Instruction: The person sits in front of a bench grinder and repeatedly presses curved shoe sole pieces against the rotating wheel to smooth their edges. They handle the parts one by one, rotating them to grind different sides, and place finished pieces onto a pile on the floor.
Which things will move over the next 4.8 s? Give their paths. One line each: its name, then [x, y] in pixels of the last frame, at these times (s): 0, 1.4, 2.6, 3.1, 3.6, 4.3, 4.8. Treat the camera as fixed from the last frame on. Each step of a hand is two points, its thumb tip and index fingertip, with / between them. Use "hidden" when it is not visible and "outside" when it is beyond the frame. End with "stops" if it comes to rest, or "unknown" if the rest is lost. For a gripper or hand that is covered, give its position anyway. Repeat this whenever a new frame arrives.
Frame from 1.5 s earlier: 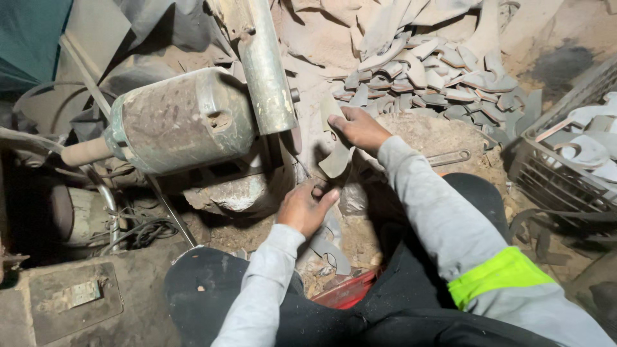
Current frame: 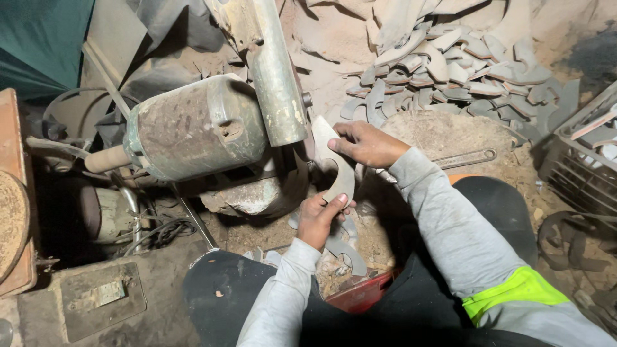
curved gray sole piece with orange edge stripe: [337, 161] [337, 145] [343, 152] [334, 157] [329, 137] [339, 172] [342, 175]
left hand: [343, 197]/[351, 198] [390, 172]/[387, 184] [356, 183]/[334, 161] [356, 170]/[367, 166] [350, 151]/[360, 148] [348, 198]/[343, 191] [346, 180]/[352, 179]
right hand: [331, 144]/[340, 146] [332, 137]/[331, 128] [342, 138]/[344, 133] [327, 134]/[331, 131] [320, 112]/[325, 113] [345, 163]/[341, 154] [350, 177]/[342, 169]

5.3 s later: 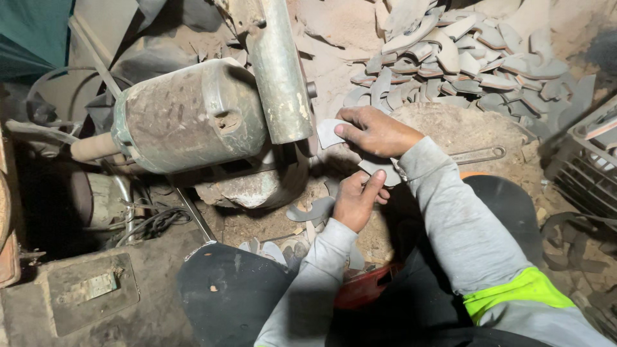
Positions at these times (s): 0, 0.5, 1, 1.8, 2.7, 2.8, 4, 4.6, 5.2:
curved gray sole piece with orange edge stripe: [353, 154] [348, 143] [348, 159] [334, 139] [330, 139] [329, 137] [342, 161] [332, 144] [322, 122]
left hand: [381, 174]/[385, 187] [377, 163]/[386, 176] [358, 185]/[348, 188] [382, 143]/[383, 133] [365, 161]/[361, 173] [362, 167]/[359, 171] [403, 175]/[400, 181] [331, 185]/[319, 162] [335, 163]/[328, 150]
right hand: [337, 131]/[340, 133] [331, 119]/[336, 116] [351, 143]/[349, 145] [340, 133]/[353, 134] [334, 128]/[345, 126] [333, 129]/[343, 126] [347, 159]/[355, 157] [343, 148]/[342, 134] [328, 137]/[329, 113]

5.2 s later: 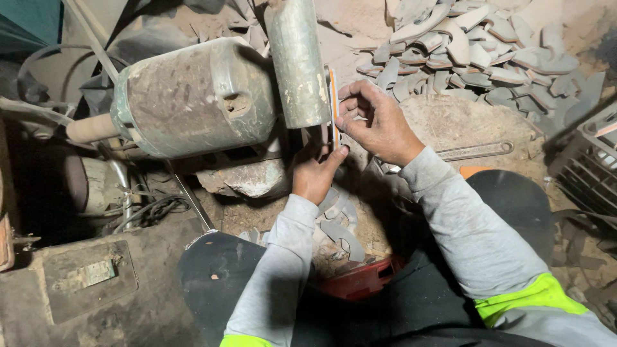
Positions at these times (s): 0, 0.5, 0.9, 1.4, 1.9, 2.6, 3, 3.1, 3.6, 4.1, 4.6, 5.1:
curved gray sole piece with orange edge stripe: [333, 108] [331, 116] [330, 120] [337, 160] [330, 132] [333, 137] [343, 160] [343, 154] [333, 124] [331, 130] [339, 166] [352, 148]
left hand: [344, 150]/[336, 137] [340, 148]/[335, 135] [339, 154]/[334, 143] [347, 190]/[327, 167] [344, 170]/[335, 149] [344, 177]/[330, 151] [339, 186]/[322, 161] [341, 183]/[322, 157] [343, 158]/[335, 141] [341, 158]/[337, 142] [341, 192]/[327, 167] [354, 184]/[334, 159]
right hand: [339, 123]/[341, 98] [334, 119]/[336, 96] [333, 124]/[335, 101] [346, 170]/[342, 151] [335, 139]/[337, 120] [342, 155]/[346, 138] [357, 172]/[345, 154] [359, 168]/[343, 144] [340, 135]/[339, 115] [336, 132]/[338, 114] [349, 180]/[337, 153] [360, 163]/[348, 122]

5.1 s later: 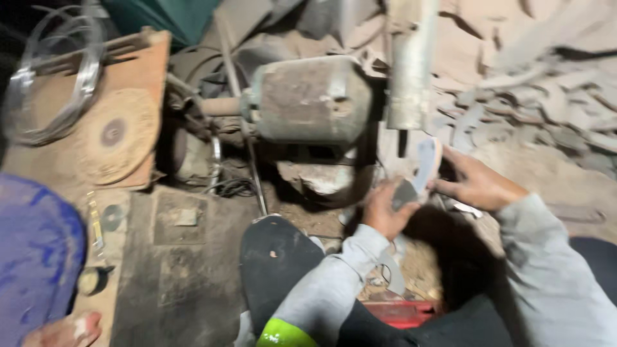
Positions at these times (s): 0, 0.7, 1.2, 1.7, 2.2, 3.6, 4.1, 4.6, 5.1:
curved gray sole piece with orange edge stripe: [422, 172] [407, 169] [425, 181] [419, 149] [407, 162] [408, 159] [406, 171] [409, 161] [404, 182]
left hand: [416, 206]/[401, 178] [413, 208]/[406, 183] [422, 212]/[427, 196] [421, 190]/[413, 164] [412, 190]/[410, 167] [411, 186]/[414, 166] [407, 206]/[409, 188] [410, 191]/[410, 167] [407, 214]/[395, 188]
right hand: [428, 185]/[425, 147] [413, 179]/[417, 157] [442, 167]/[448, 152] [421, 157]/[428, 140] [413, 160]/[418, 143] [414, 153]/[425, 139] [407, 174]/[413, 165] [416, 155]/[425, 144] [409, 185]/[410, 172]

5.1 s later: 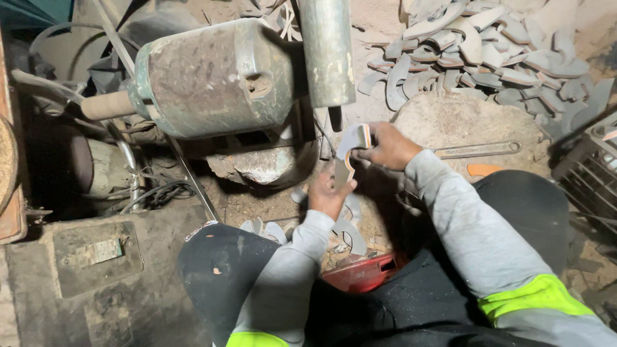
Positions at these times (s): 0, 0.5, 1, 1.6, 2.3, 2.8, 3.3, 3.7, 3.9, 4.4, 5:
curved gray sole piece with orange edge stripe: [348, 151] [348, 142] [354, 144] [348, 128] [347, 162] [346, 175] [345, 145] [329, 172] [302, 187] [158, 325] hidden
curved gray sole piece with orange edge stripe: [351, 233] [351, 233] [351, 233] [351, 233] [351, 233] [351, 233] [351, 233] [351, 233] [351, 233] [351, 233] [346, 198]
left hand: [356, 183]/[341, 158] [355, 177]/[358, 160] [356, 178]/[336, 151] [356, 158]/[355, 132] [364, 192]/[352, 168] [354, 207]/[330, 177] [355, 181]/[358, 165] [330, 206]/[307, 175] [301, 219]/[279, 190] [191, 314]/[163, 314] [186, 266]/[172, 255]
right hand: [353, 155]/[352, 140] [350, 135]/[355, 130] [375, 147]/[367, 124] [353, 120]/[359, 98] [347, 164]/[347, 140] [356, 180]/[351, 163] [349, 144]/[353, 132] [359, 180]/[346, 161] [365, 181]/[362, 168] [355, 208]/[354, 199] [335, 215]/[340, 214]

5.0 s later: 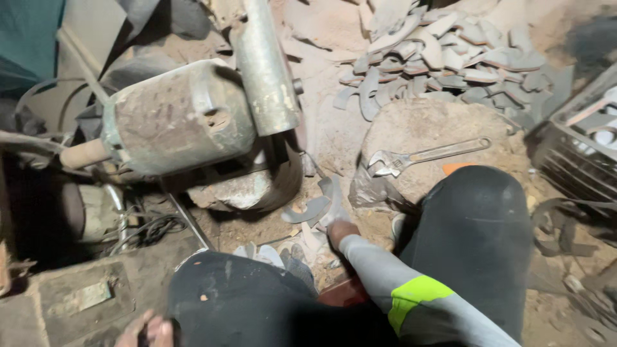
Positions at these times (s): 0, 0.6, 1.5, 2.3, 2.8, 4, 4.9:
curved gray sole piece with orange edge stripe: [335, 212] [344, 138] [323, 133] [335, 147] [326, 143] [323, 144] [333, 158]
left hand: [174, 301]/[160, 291] [338, 185]/[339, 183] [322, 164]/[334, 164] [372, 181]/[375, 181] [384, 171]/[384, 183] [313, 174]/[306, 170] [360, 173]/[371, 172]
right hand: [324, 230]/[330, 229] [337, 124]/[336, 118] [313, 117]/[318, 112] [329, 140]/[329, 136] [327, 134]/[326, 125] [337, 134]/[332, 127] [320, 128]/[329, 130]

